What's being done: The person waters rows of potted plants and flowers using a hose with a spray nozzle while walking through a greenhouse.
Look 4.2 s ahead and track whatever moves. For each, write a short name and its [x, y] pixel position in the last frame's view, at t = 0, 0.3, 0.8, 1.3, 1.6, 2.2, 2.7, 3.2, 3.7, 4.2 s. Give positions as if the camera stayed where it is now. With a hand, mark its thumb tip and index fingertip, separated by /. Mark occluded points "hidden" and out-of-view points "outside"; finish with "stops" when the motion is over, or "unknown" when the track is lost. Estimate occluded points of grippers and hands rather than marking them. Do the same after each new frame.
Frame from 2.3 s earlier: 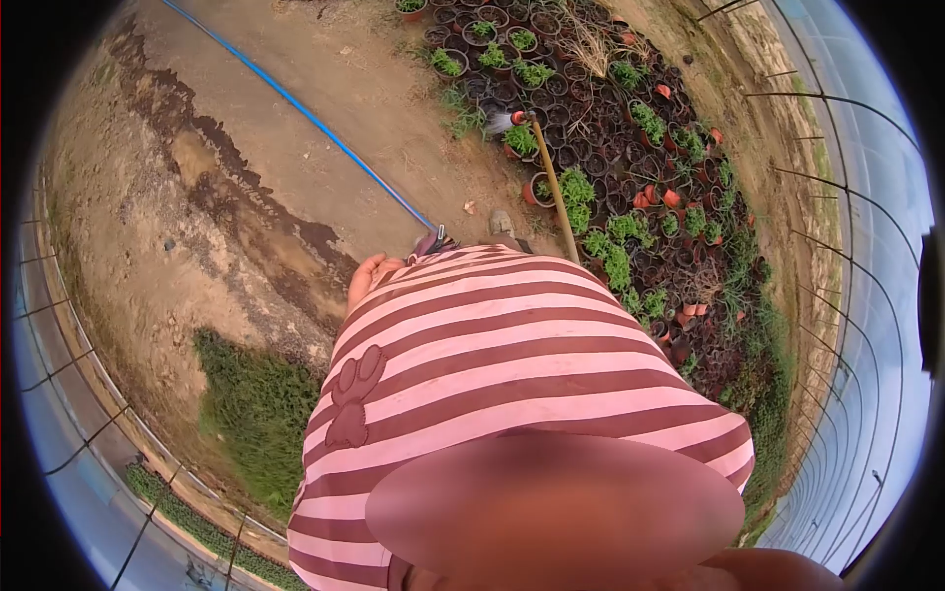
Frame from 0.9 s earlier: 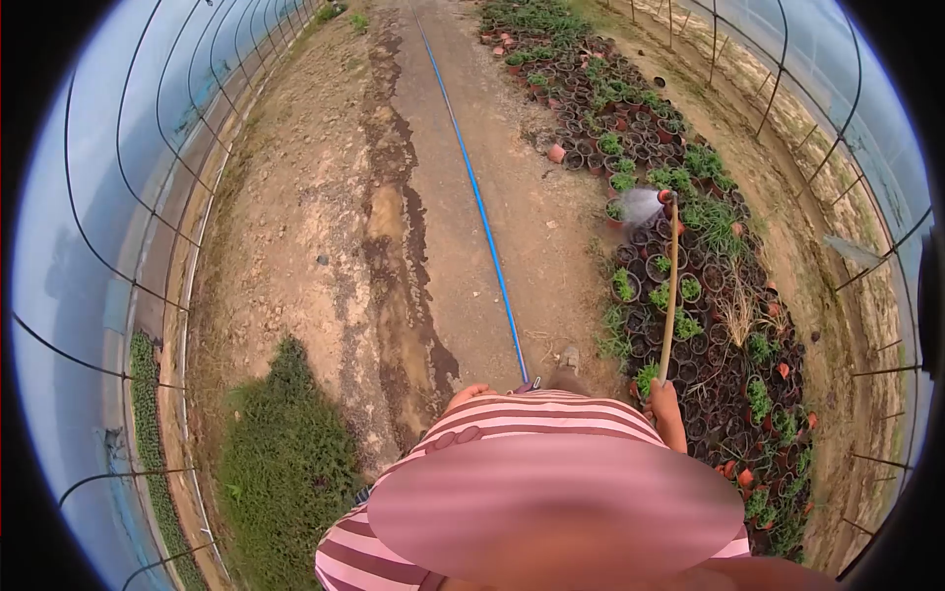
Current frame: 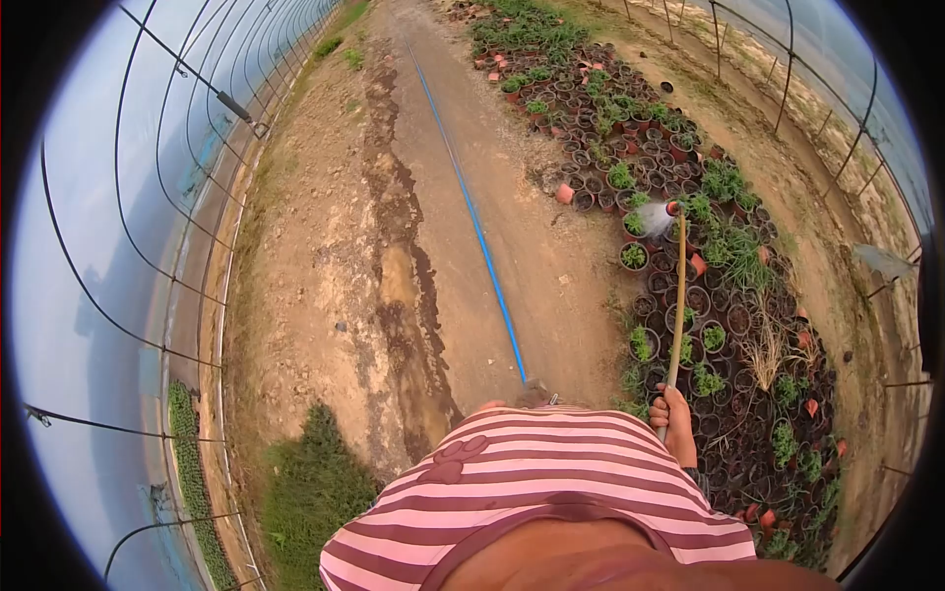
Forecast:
long hose watering wand with red spray nozzle: [681, 300] [648, 271] [596, 205] [577, 181] [576, 167] [593, 183] [621, 226] [638, 209] [626, 245] [612, 272]
left hand: [499, 407]/[504, 410] [490, 340]/[496, 345] [450, 282]/[452, 285] [439, 267]/[442, 271] [442, 267]/[445, 270] [454, 262]/[446, 266] [463, 258]/[456, 264] stops
right hand: [672, 387]/[663, 389] [638, 346]/[633, 350] [585, 275]/[580, 276] [570, 246]/[566, 249] [570, 238]/[565, 240] [582, 253]/[577, 255] [598, 285]/[594, 288] [610, 278]/[604, 281] [594, 308]/[596, 312] [576, 342]/[585, 344]

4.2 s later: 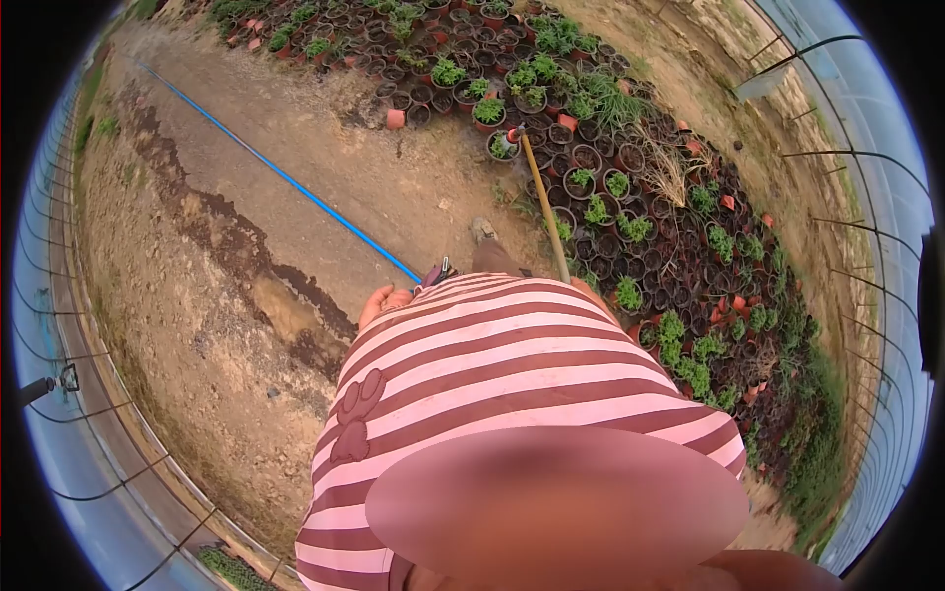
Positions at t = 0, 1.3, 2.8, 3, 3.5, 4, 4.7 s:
long hose watering wand with red spray nozzle: [545, 202] [613, 176] [630, 131] [630, 128] [625, 101] [603, 38] [599, 34]
left hand: [389, 288]/[386, 300] [393, 277]/[387, 292] [412, 250]/[412, 253] [407, 234]/[397, 248] [401, 208]/[398, 218] [405, 184]/[404, 188] [397, 152]/[389, 157]
right hand: [552, 295]/[557, 289] [594, 258]/[599, 262] [613, 223]/[615, 226] [611, 215]/[615, 219] [609, 176]/[614, 180] [598, 115]/[602, 120] [594, 97]/[598, 101]

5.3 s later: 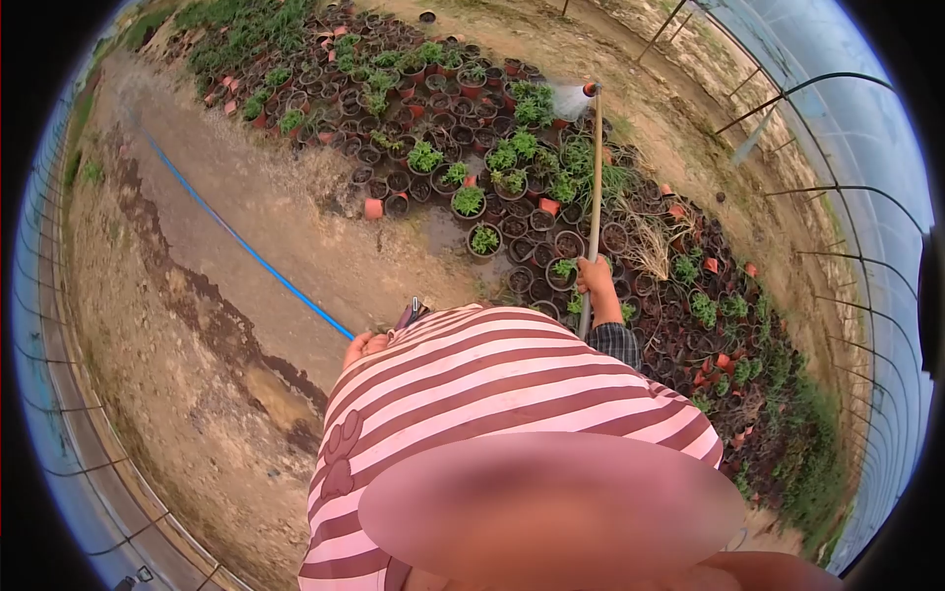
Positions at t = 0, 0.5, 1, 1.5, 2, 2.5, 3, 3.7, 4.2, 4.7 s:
long hose watering wand with red spray nozzle: [598, 173] [580, 187] [600, 176] [558, 166] [457, 172] [348, 193] [326, 136] [301, 83] [296, 48] [313, 72]
left hand: [368, 334]/[365, 346] [377, 333]/[379, 330] [380, 337]/[372, 333] [362, 333]/[357, 330] [282, 333]/[285, 331] [238, 340]/[238, 352] [227, 332]/[226, 343] [204, 236]/[203, 240] [199, 214]/[198, 218] [199, 203]/[196, 210]
right hand: [581, 257]/[585, 262] [571, 276]/[577, 280] [583, 259]/[586, 263] [555, 257]/[560, 261] [465, 260]/[469, 264] [372, 266]/[379, 266] [349, 217]/[358, 220] [310, 134]/[316, 134] [303, 97]/[311, 100] [313, 120]/[322, 125]

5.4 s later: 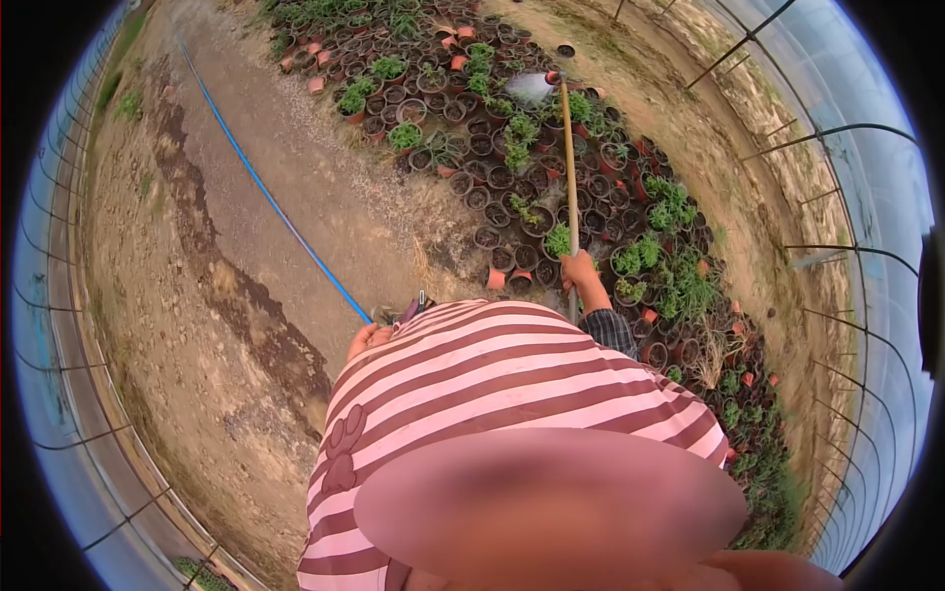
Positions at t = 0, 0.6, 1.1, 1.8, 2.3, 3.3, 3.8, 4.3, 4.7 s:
long hose watering wand with red spray nozzle: [571, 165] [614, 187] [617, 182] [638, 224] [634, 223] [670, 261] [634, 234] [635, 229] [622, 212]
left hand: [376, 326]/[376, 336] [375, 324]/[380, 331] [381, 319]/[383, 326] [385, 313]/[388, 319] [389, 305]/[384, 314] [402, 310]/[396, 306] [385, 311]/[388, 323] [386, 324]/[386, 321] [381, 316]/[379, 326]
right hand: [563, 255]/[569, 258] [596, 271]/[600, 275] [595, 270]/[599, 274] [611, 296]/[611, 304] [606, 302]/[609, 308] [629, 324]/[628, 332] [605, 307]/[608, 312] [608, 299]/[608, 308] [605, 285]/[605, 280]

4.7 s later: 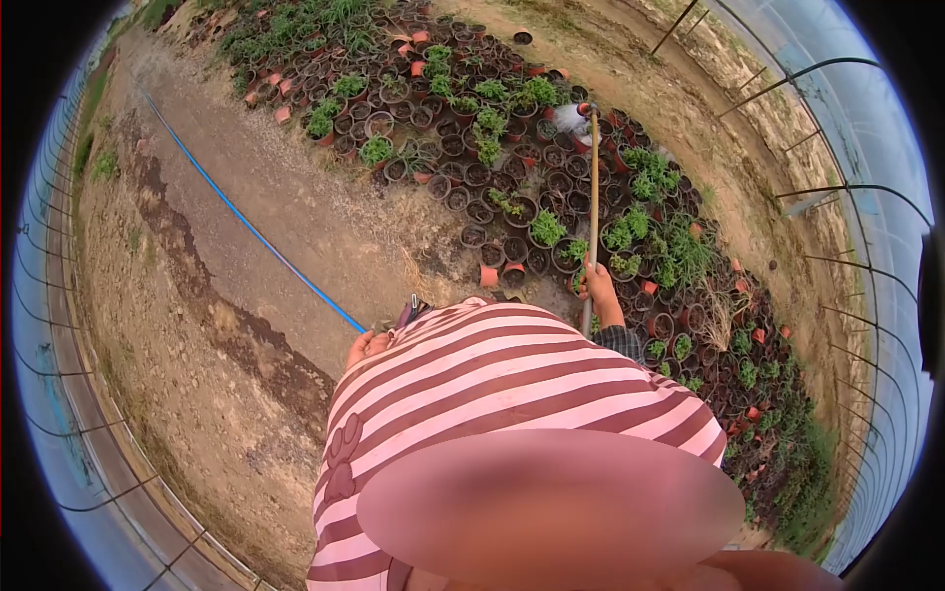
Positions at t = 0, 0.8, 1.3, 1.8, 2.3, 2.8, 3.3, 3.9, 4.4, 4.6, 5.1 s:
long hose watering wand with red spray nozzle: [595, 188] [523, 178] [457, 177] [393, 119] [366, 106] [336, 124] [336, 127] [311, 121] [292, 122] [292, 129] [278, 150]
left hand: [369, 332]/[369, 341] [360, 333]/[357, 332] [307, 335]/[307, 332] [246, 337]/[245, 348] [225, 335]/[225, 346] [227, 328]/[228, 338] [224, 327]/[224, 337] [222, 336]/[222, 346] [227, 338]/[228, 347] stops
right hand: [589, 265]/[589, 259] [540, 259]/[541, 264] [476, 255]/[479, 261] [411, 205]/[415, 211] [382, 189]/[388, 194] [359, 192]/[365, 198] [357, 189]/[369, 194] [338, 180]/[348, 183] [320, 175]/[328, 180] [320, 181]/[328, 185] [309, 198]/[317, 199]

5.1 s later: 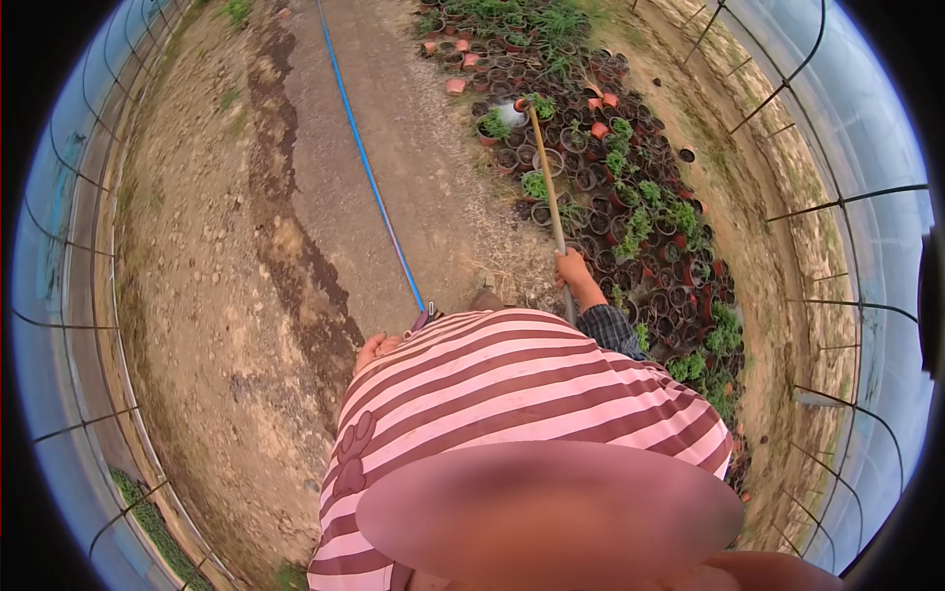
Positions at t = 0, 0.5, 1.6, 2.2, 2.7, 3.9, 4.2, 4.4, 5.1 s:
long hose watering wand with red spray nozzle: [548, 177] [536, 185] [570, 173] [538, 193] [584, 178] [565, 258] [571, 251] [569, 260] [594, 210]
left hand: [381, 337]/[377, 348] [383, 339]/[378, 348] [384, 337]/[380, 349] [382, 343]/[376, 352] [377, 348]/[373, 360] [383, 344]/[377, 356] [384, 342]/[380, 353] [386, 339]/[381, 350] [395, 320]/[390, 330]
right hand: [557, 252]/[557, 255] [549, 259]/[549, 262] [574, 252]/[574, 257] [552, 268]/[552, 273] [580, 260]/[581, 266] [563, 335]/[567, 340] [566, 336]/[572, 338] [564, 342]/[572, 344] [580, 300]/[586, 305]

